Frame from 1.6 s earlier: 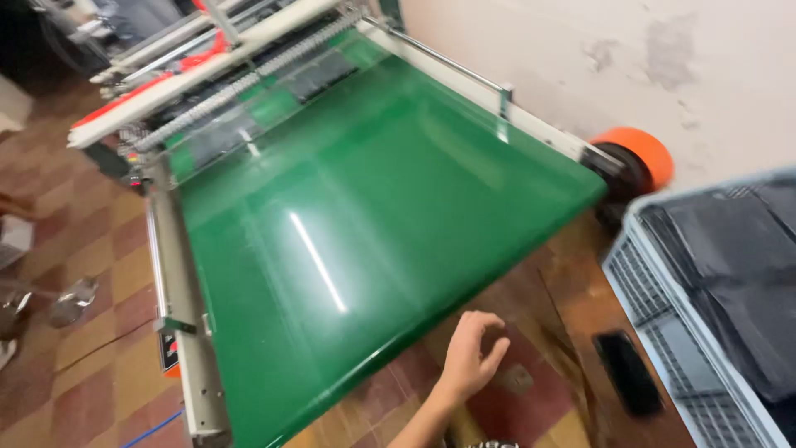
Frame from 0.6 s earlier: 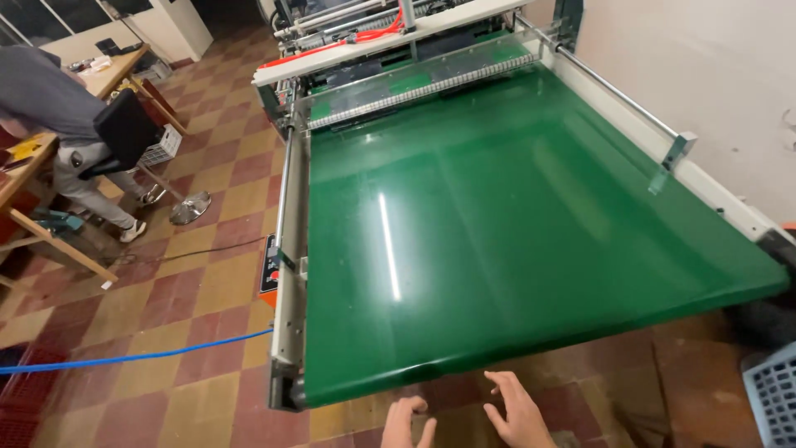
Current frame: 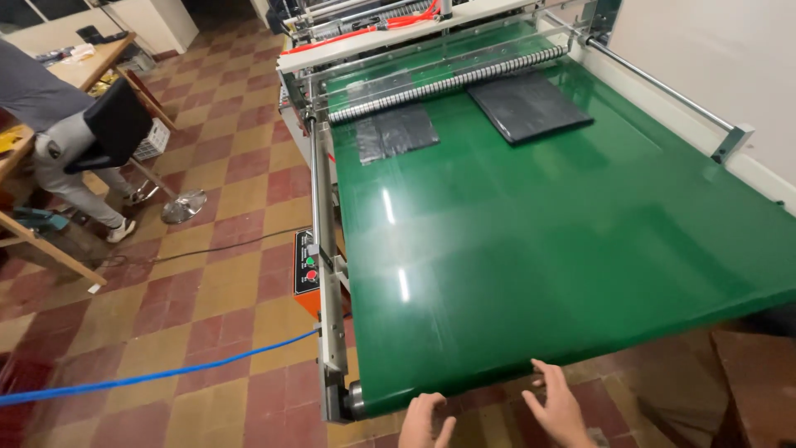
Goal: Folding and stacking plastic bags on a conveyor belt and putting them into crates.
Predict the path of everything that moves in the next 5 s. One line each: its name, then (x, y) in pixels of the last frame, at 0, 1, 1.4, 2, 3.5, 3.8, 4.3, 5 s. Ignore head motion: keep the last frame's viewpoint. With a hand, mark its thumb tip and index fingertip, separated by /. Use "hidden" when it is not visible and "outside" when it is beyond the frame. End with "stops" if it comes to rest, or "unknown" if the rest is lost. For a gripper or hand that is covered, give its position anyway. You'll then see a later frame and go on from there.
small stack of black plastic bags: (394, 128) (394, 128) (440, 260) (440, 249) (450, 271) (446, 272) (439, 280) (470, 291)
left hand: (451, 418)/(442, 400) (457, 397)/(444, 351) (443, 377)/(437, 345) (428, 356)/(430, 347) (398, 233)/(390, 231) (396, 251)/(411, 258) (404, 316)/(386, 294) (441, 281)/(430, 287)
right hand: (526, 392)/(533, 359) (510, 376)/(523, 325) (513, 359)/(512, 319) (518, 333)/(506, 314) (467, 223)/(467, 212) (464, 235)/(462, 227) (489, 300)/(483, 291) (483, 307)/(475, 298)

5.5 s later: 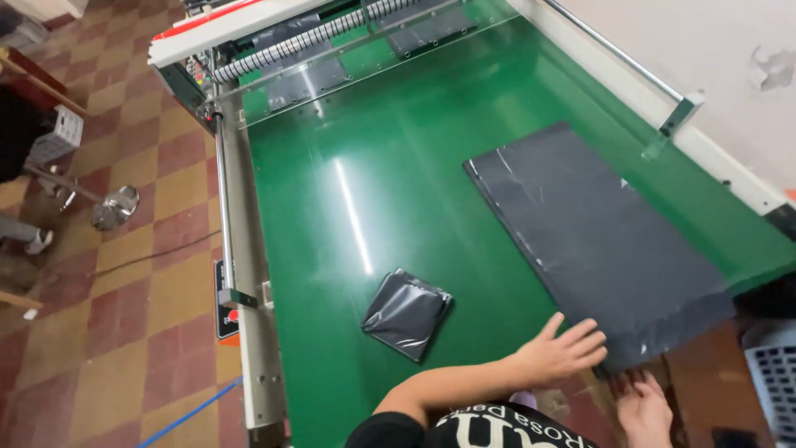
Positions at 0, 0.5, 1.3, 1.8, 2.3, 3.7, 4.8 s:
small stack of black plastic bags: (407, 314) (407, 314) (407, 314) (407, 314) (407, 314) (407, 312) (421, 353)
large stack of black plastic bags: (597, 243) (596, 234) (579, 239) (584, 239) (588, 240) (574, 243) hidden
left hand: (565, 374)/(594, 345) (576, 328)/(575, 319) (445, 276)/(447, 270) (252, 337)/(219, 339) (265, 329)/(236, 319) (391, 298)/(366, 283) (398, 365)/(397, 341)
right hand: (632, 382)/(634, 365) (715, 323)/(713, 308) (667, 221)/(656, 211) unknown

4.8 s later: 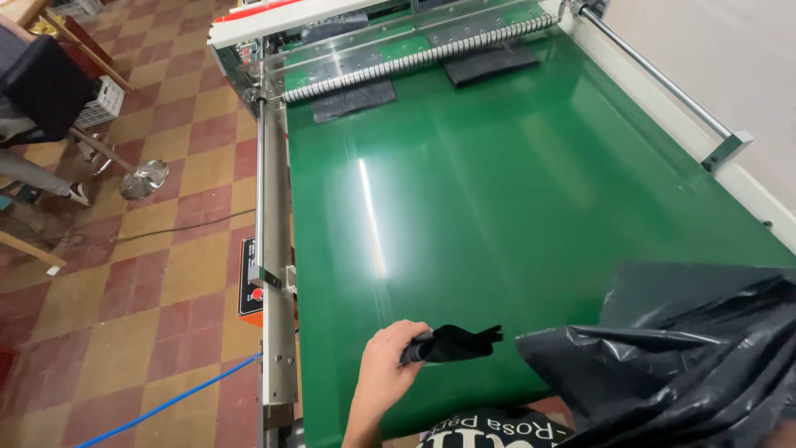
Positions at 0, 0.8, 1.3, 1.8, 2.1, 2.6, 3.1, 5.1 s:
small stack of black plastic bags: (450, 343) (460, 330) (438, 327) (384, 284) (385, 274) (367, 279) stops
large stack of black plastic bags: hidden hidden (597, 214) (568, 253) (576, 252) (584, 240) (564, 251) (525, 217)
left hand: (422, 354)/(424, 330) (433, 339)/(431, 320) (421, 318)/(420, 294) (378, 266)/(373, 250) (388, 250)/(377, 226) (564, 316)/(569, 263) (535, 257)/(531, 250) (411, 207)/(401, 182)

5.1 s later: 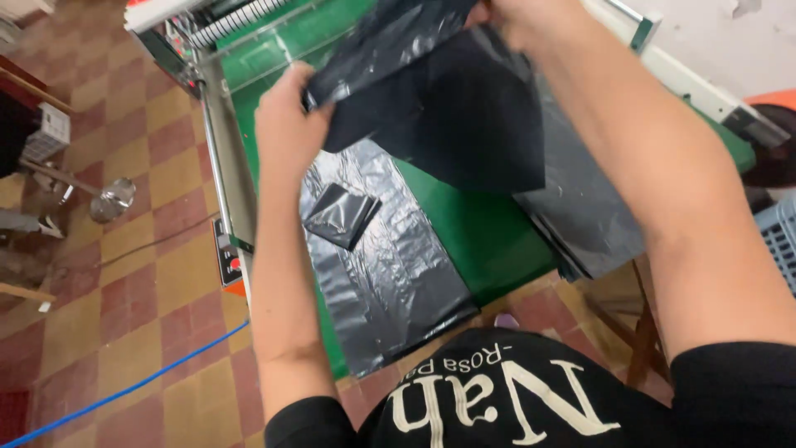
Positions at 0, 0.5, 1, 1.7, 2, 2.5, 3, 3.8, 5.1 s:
large stack of black plastic bags: (435, 93) (402, 44) outside (426, 180) (430, 195) (434, 204) (430, 213) (440, 197) (438, 212)
left hand: (331, 104)/(315, 80) outside outside (473, 274)/(445, 251) (468, 261)/(456, 248) (459, 256)/(455, 247) (472, 290)/(468, 280) (382, 212)/(377, 209) (374, 235)/(376, 233)
right hand: outside/(445, 8) outside unknown

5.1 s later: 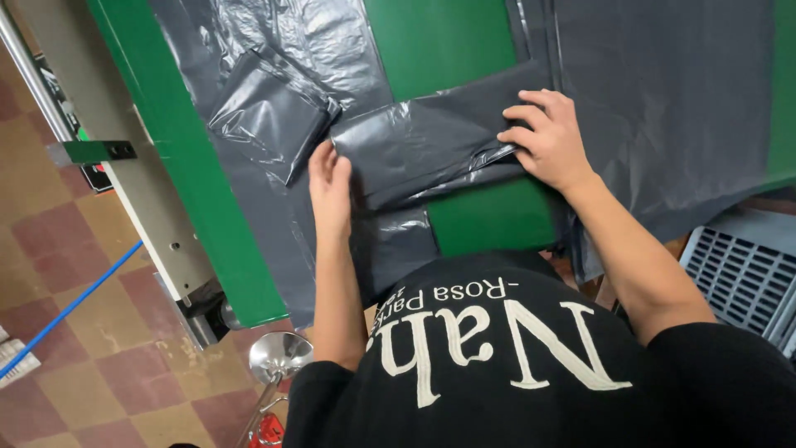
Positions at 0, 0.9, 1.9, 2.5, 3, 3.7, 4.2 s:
small stack of black plastic bags: (274, 116) (274, 116) (274, 116) (274, 116) (274, 116) (266, 70) (424, 103)
large stack of black plastic bags: (435, 139) (450, 149) (453, 161) (492, 163) (441, 175) (296, 116) (418, 90)
left hand: (333, 157)/(336, 141) (412, 210)/(414, 189) (409, 230)/(400, 222) (458, 153)/(435, 151) (408, 176)/(397, 152) (277, 91)/(241, 61) (256, 207)/(229, 204)
right hand: (515, 144)/(507, 139) (519, 167)/(516, 164) (423, 235)/(417, 196) (518, 195)/(500, 184) (474, 170)/(469, 131) (309, 96)/(309, 70) (441, 82)/(446, 41)

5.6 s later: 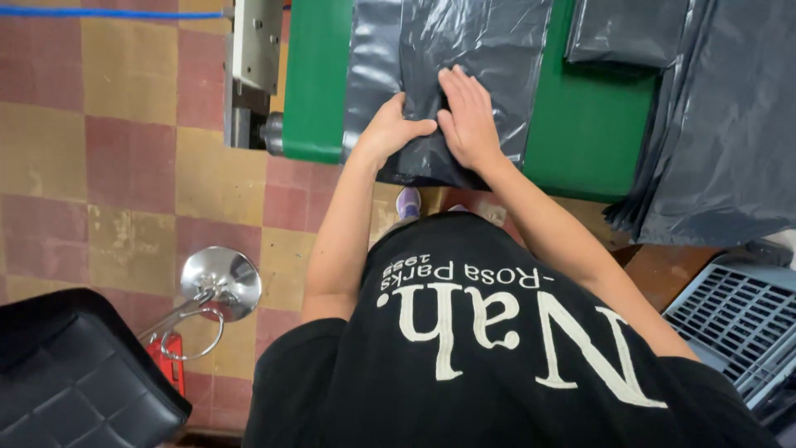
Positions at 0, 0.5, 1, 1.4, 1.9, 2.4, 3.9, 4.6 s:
single black plastic bag: (463, 81) (458, 89) (470, 70) (477, 42) (471, 11) outside (462, 80) (582, 313)
left hand: (433, 123)/(423, 104) (406, 136)/(406, 127) (402, 78)/(381, 75) outside outside outside (430, 50)/(442, 42) (564, 287)/(613, 250)
right hand: (440, 114)/(444, 73) (432, 112)/(439, 71) (422, 146)/(427, 90) (424, 150)/(432, 96) (455, 46)/(462, 9) outside (447, 144)/(474, 82) (608, 375)/(632, 369)

